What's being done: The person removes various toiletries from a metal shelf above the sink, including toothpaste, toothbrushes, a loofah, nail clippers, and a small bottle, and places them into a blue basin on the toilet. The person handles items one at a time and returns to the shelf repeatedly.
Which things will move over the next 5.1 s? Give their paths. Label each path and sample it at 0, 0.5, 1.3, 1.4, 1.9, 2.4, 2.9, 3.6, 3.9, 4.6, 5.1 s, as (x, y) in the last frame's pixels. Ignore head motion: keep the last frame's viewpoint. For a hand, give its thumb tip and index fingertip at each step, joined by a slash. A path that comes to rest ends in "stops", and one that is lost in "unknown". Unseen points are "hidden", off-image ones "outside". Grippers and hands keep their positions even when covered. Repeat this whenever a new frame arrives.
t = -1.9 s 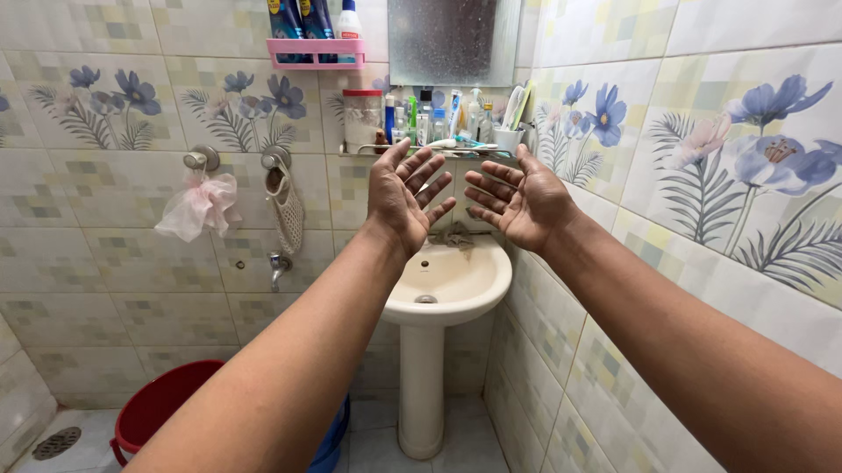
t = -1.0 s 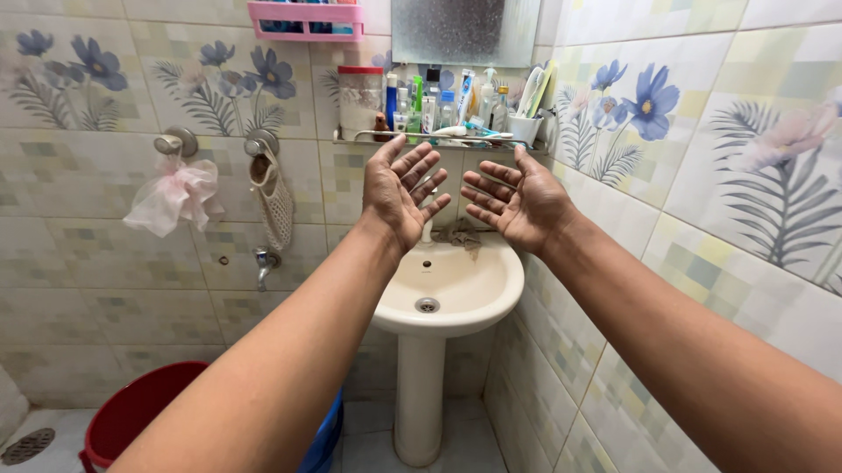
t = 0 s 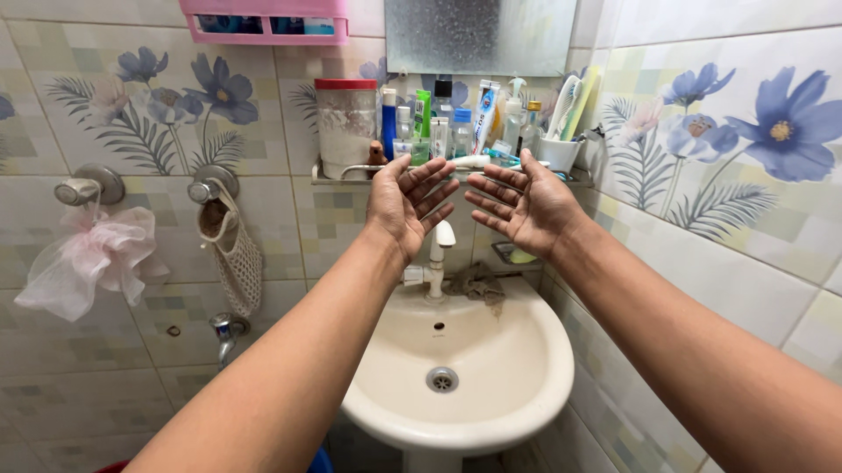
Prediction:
small white tube with green stripe: (470, 162) (470, 162) (470, 162) (465, 162) (465, 161) (467, 160) (474, 146) (452, 189) (451, 196) (460, 187) (465, 185)
light blue toothbrush with head cap: (508, 159) (508, 159) (508, 159) (508, 159) (508, 159) (508, 159) (508, 159) (508, 159) (508, 159) (506, 160) (523, 135)
left hand: (405, 155)/(441, 159) (428, 156)/(436, 160) (441, 140)/(448, 152) (454, 145)/(455, 145) (461, 162)/(461, 145) (461, 163)/(461, 149) (475, 149)/(472, 139) (457, 177)/(457, 179) (448, 183)/(454, 190) (455, 172)/(464, 179) (460, 170)/(469, 178)
right hand: (528, 151)/(485, 169) (487, 166)/(472, 170) (482, 166)/(489, 166) (482, 165)/(491, 161) (470, 166)/(481, 153) (469, 160)/(479, 153) (481, 140)/(486, 132) (488, 180)/(478, 192) (500, 167)/(500, 174) (511, 161)/(510, 156) (517, 138)/(523, 136)

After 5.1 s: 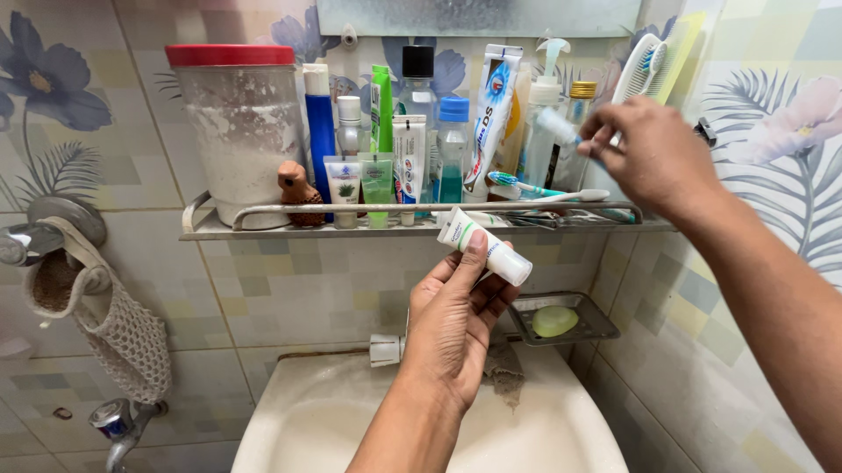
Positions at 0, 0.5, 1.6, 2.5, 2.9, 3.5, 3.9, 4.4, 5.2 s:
small white tube with green stripe: (484, 247) (500, 251) (379, 377) hidden hidden hidden hidden hidden hidden
light blue toothbrush with head cap: (588, 146) (581, 169) (400, 373) hidden hidden hidden hidden hidden hidden
left hand: (473, 239)/(491, 244) (487, 241)/(509, 243) (387, 359)/(407, 358) unknown
right hand: (578, 152)/(587, 147) (582, 121)/(575, 128) (412, 339)/(414, 327) outside unknown

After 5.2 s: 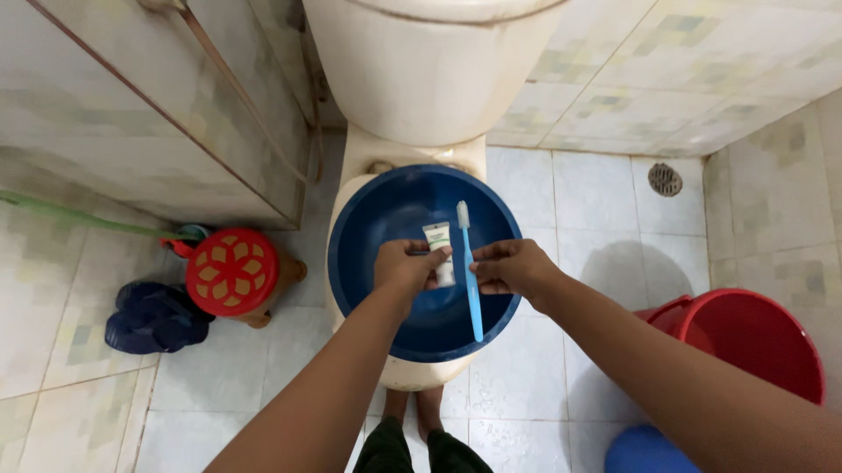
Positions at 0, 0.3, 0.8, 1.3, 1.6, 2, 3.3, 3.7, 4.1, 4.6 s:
small white tube with green stripe: (441, 252) (430, 252) (425, 260) (426, 264) (425, 265) (422, 266) (416, 255) stops
light blue toothbrush with head cap: (470, 271) (455, 259) (441, 256) (437, 257) stops
left hand: (449, 249)/(435, 250) (438, 251)/(425, 253) (434, 263)/(420, 261) (434, 269)/(421, 266) (432, 273)/(420, 269) (419, 273)/(417, 267) (425, 270)/(426, 276) (421, 267)/(422, 275) (446, 270)/(447, 277) (549, 270)/(549, 275)
right hand: (474, 268)/(475, 261) (462, 265)/(463, 261) (451, 274)/(454, 268) (446, 275)/(447, 269) (447, 276)/(448, 269) (449, 274)/(451, 269) (469, 257)/(473, 253) (481, 254)/(484, 248) (499, 255)/(501, 250) (659, 295)/(643, 281)

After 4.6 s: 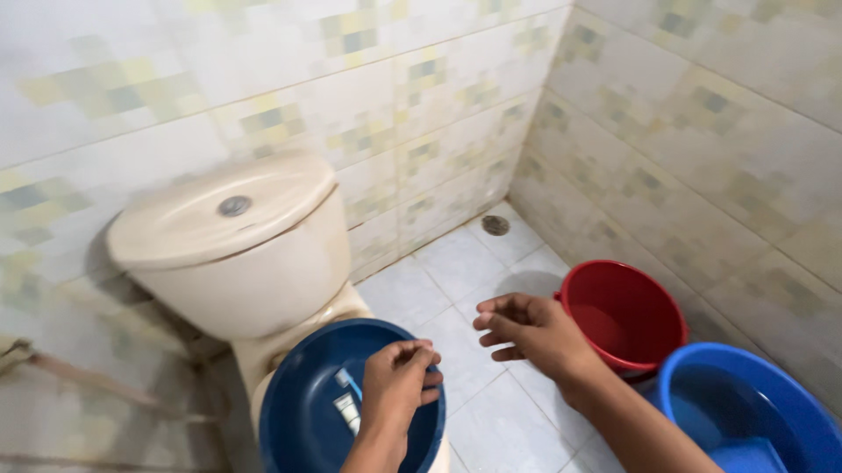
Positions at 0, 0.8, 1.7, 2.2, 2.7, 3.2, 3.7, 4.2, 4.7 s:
left hand: (426, 348)/(433, 349) outside outside unknown
right hand: (489, 317)/(481, 313) outside unknown

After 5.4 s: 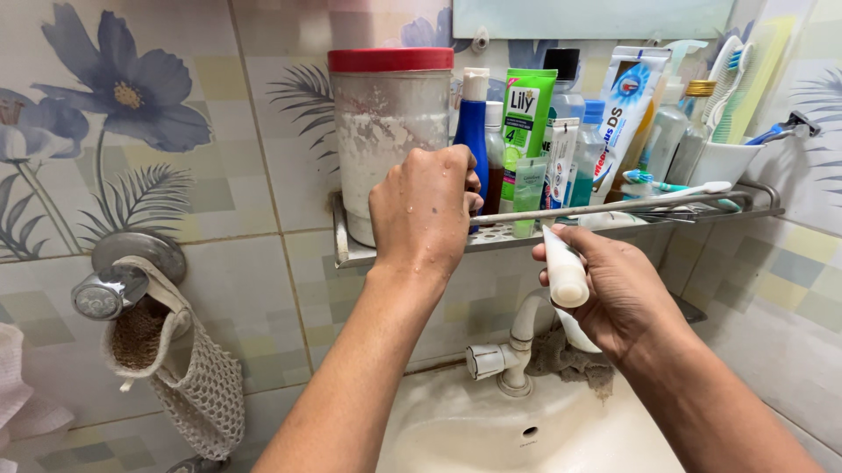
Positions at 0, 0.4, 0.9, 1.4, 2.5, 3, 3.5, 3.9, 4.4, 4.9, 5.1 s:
terracotta foot scrubber: hidden (483, 175) (493, 292) outside hidden hidden hidden hidden hidden hidden hidden
small white tube with leaf picture: (563, 267) (570, 269) (597, 327) outside outside hidden hidden hidden hidden hidden hidden
left hand: (468, 191)/(472, 183) (487, 149)/(470, 120) (486, 231)/(455, 215) (545, 434)/(533, 420) unknown
right hand: (561, 227)/(545, 237) (567, 225)/(552, 233) (581, 270)/(559, 282) (596, 390)/(571, 407) outside unknown

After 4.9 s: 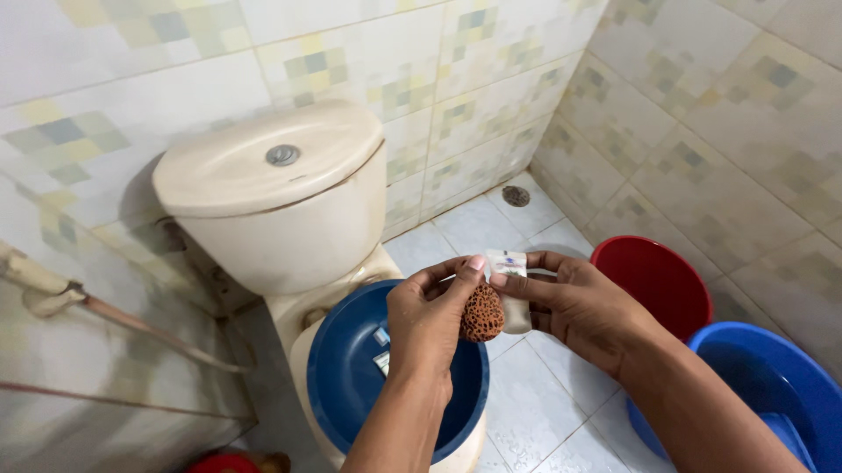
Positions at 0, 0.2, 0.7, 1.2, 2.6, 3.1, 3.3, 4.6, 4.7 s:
terracotta foot scrubber: (480, 307) (447, 307) (414, 318) (413, 342) (407, 341) (409, 348) (410, 350) (402, 341) (402, 341)
small white tube with leaf picture: (510, 290) (473, 290) (430, 305) (423, 329) (424, 341) (424, 341) (423, 343) (417, 340) (417, 340)
left hand: (480, 260)/(475, 266) (450, 277)/(441, 270) (420, 311)/(401, 289) (420, 340)/(405, 334) (406, 326)/(407, 348) (407, 340)/(396, 347) (408, 340)/(399, 349) (420, 358)/(415, 352) (423, 355)/(418, 349)
right hand: (500, 276)/(502, 267) (467, 278)/(477, 278) (434, 307)/(434, 293) (427, 334)/(430, 330) (423, 353)/(433, 342) (428, 359)/(441, 343) (429, 357)/(439, 342) (444, 329)/(447, 327) (449, 324)/(452, 324)

